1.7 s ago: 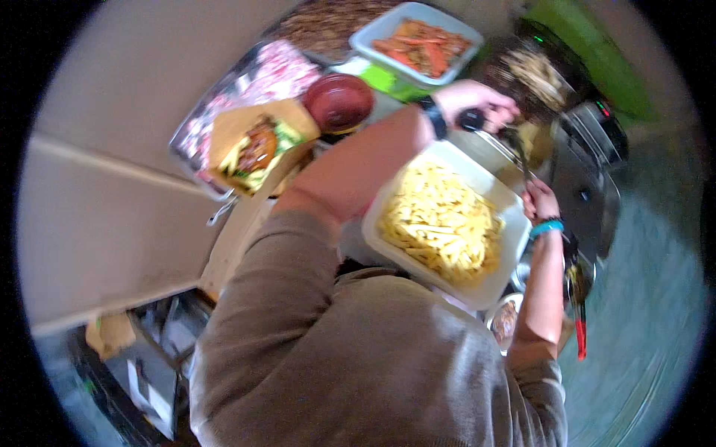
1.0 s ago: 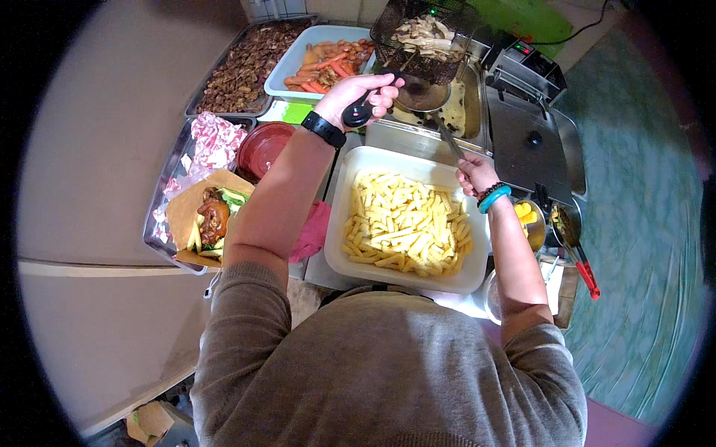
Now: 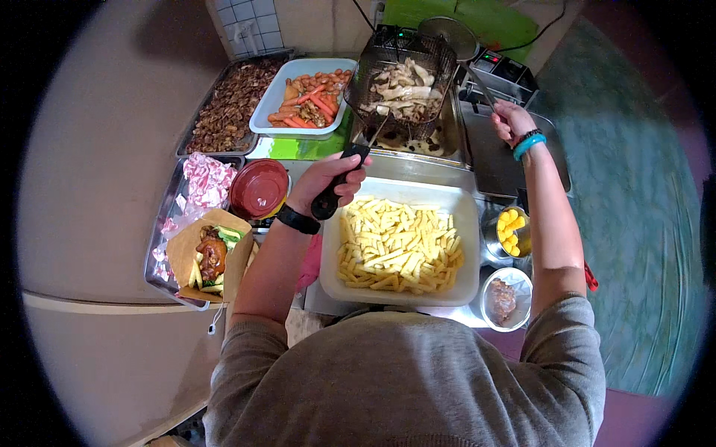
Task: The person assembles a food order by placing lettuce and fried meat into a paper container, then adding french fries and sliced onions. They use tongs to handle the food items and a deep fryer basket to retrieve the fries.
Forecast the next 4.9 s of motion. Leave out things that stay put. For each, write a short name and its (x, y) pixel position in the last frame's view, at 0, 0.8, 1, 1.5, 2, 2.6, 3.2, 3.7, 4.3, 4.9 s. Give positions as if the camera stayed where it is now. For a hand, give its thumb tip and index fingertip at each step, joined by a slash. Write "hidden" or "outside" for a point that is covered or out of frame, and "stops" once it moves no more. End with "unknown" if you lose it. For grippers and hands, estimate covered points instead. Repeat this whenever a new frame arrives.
wire fryer basket with black handle: (401, 85) (397, 121) (401, 128) (401, 122) stops
round metal mesh skimmer: (449, 40) (432, 90) (434, 97) (426, 115) (424, 99) (426, 103) (575, 148) (572, 208) (585, 202) (588, 209)
left hand: (356, 156)/(368, 162) (390, 145)/(399, 154) (392, 147)/(403, 163) (344, 189)/(348, 195) (314, 251)/(310, 244) (323, 265)/(316, 250) (322, 266)/(316, 250) stops
right hand: (494, 105)/(494, 108) (471, 175)/(469, 177) (475, 184)/(472, 186) (472, 194)/(465, 192) (473, 196)/(466, 194) (472, 195)/(466, 193) (573, 259)/(571, 245) (557, 299)/(565, 285) (563, 287)/(568, 278) (582, 296)/(585, 289)

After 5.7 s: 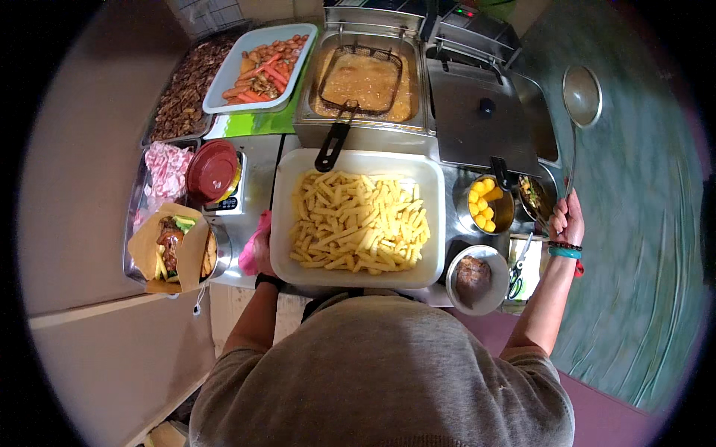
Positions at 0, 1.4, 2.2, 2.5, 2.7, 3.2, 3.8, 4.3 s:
handful of french fries: hidden hidden hidden hidden hidden hidden (320, 186) (329, 169)
right hand: (574, 195)/(567, 181) (484, 143)/(475, 136) (368, 125)/(358, 128) (354, 171)/(352, 162) (321, 203)/(310, 171) (323, 211)/(314, 184) (327, 194)/(317, 179) (324, 185)/(325, 166)

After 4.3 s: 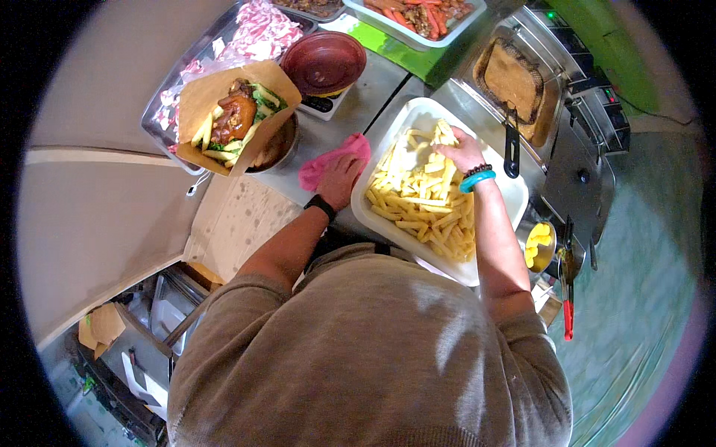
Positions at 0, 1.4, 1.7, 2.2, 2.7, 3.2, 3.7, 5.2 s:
handful of french fries: (444, 136) (539, 67) hidden hidden hidden hidden hidden hidden
left hand: (360, 177)/(362, 163) (359, 178)/(361, 162) (359, 179)/(361, 162) (358, 178)/(360, 162) (360, 176)/(361, 160) (321, 195)/(317, 177) (174, 138)/(169, 131) (241, 82)/(241, 79)
right hand: (434, 148)/(439, 130) (540, 67)/(546, 61) (536, 63)/(542, 57) (399, 152)/(406, 133) (442, 139)/(446, 129) (535, 70)/(547, 55) (352, 111)/(349, 96) (329, 106)/(338, 107)

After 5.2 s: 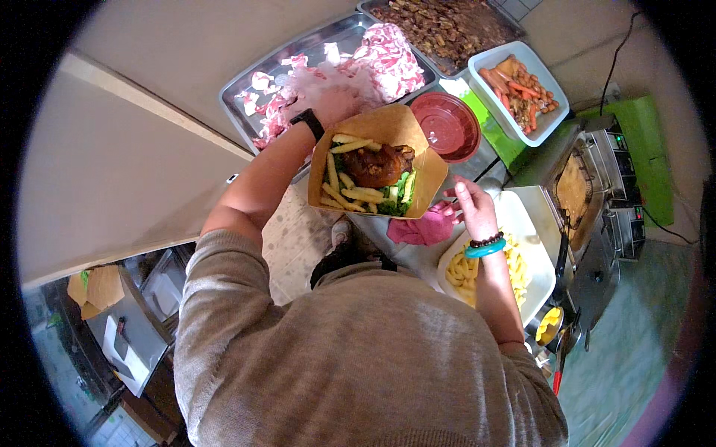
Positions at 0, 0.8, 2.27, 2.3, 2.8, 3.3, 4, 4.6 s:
left hand: (357, 106)/(357, 101) (520, 120)/(537, 110) (433, 195)/(421, 169) (436, 193)/(425, 166) (443, 183)/(440, 156) (446, 176)/(438, 153) (271, 177)/(257, 171) (271, 154)/(264, 152)
right hand: (459, 184)/(455, 180) (537, 61)/(494, 31) (486, 113)/(464, 119) (489, 115)/(467, 120) (499, 117)/(496, 117) (519, 124)/(509, 119) (397, 79)/(381, 52) (337, 58)/(328, 51)

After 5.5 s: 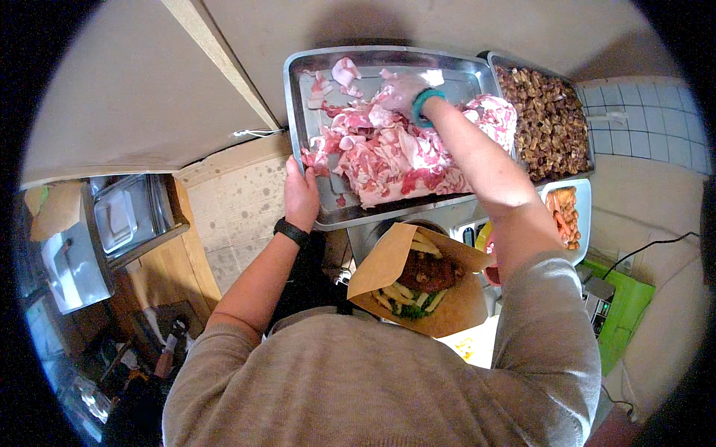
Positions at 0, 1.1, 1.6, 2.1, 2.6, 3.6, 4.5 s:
handful of raw sliced meat: (392, 95) (474, 67) (437, 109) (561, 82) (579, 246) (499, 252) (499, 252)
handful of raw sliced meat: hidden hidden hidden hidden hidden (427, 120) (477, 82)
right hand: (380, 107)/(383, 82) (492, 35)/(481, 35) (428, 107)/(435, 99) (570, 67)/(565, 55) (585, 245)/(586, 231) (431, 130)/(429, 107) (493, 68)/(486, 72)

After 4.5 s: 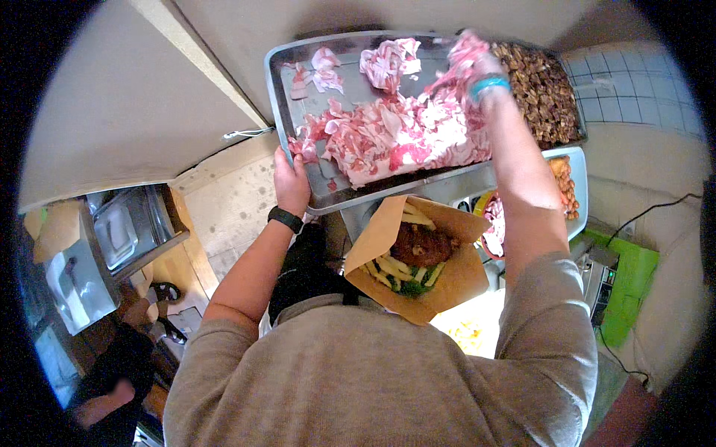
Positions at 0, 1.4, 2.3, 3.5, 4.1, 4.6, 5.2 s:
handful of raw sliced meat: (461, 58) (557, 222) hidden hidden hidden hidden hidden
handful of raw sliced meat: hidden hidden hidden (522, 104) (556, 230) (563, 248) (563, 251)
left hand: (301, 154)/(292, 143) (288, 148)/(281, 139) (294, 150)/(286, 141) (301, 154)/(295, 146) (296, 150)/(290, 140) (296, 145)/(285, 134) (289, 144)/(284, 138)
right hand: (476, 44)/(469, 48) (563, 228)/(558, 222) (495, 154)/(501, 126) (531, 104)/(522, 96) (562, 227)/(557, 216) (575, 259)/(567, 235) (570, 256)/(569, 237)

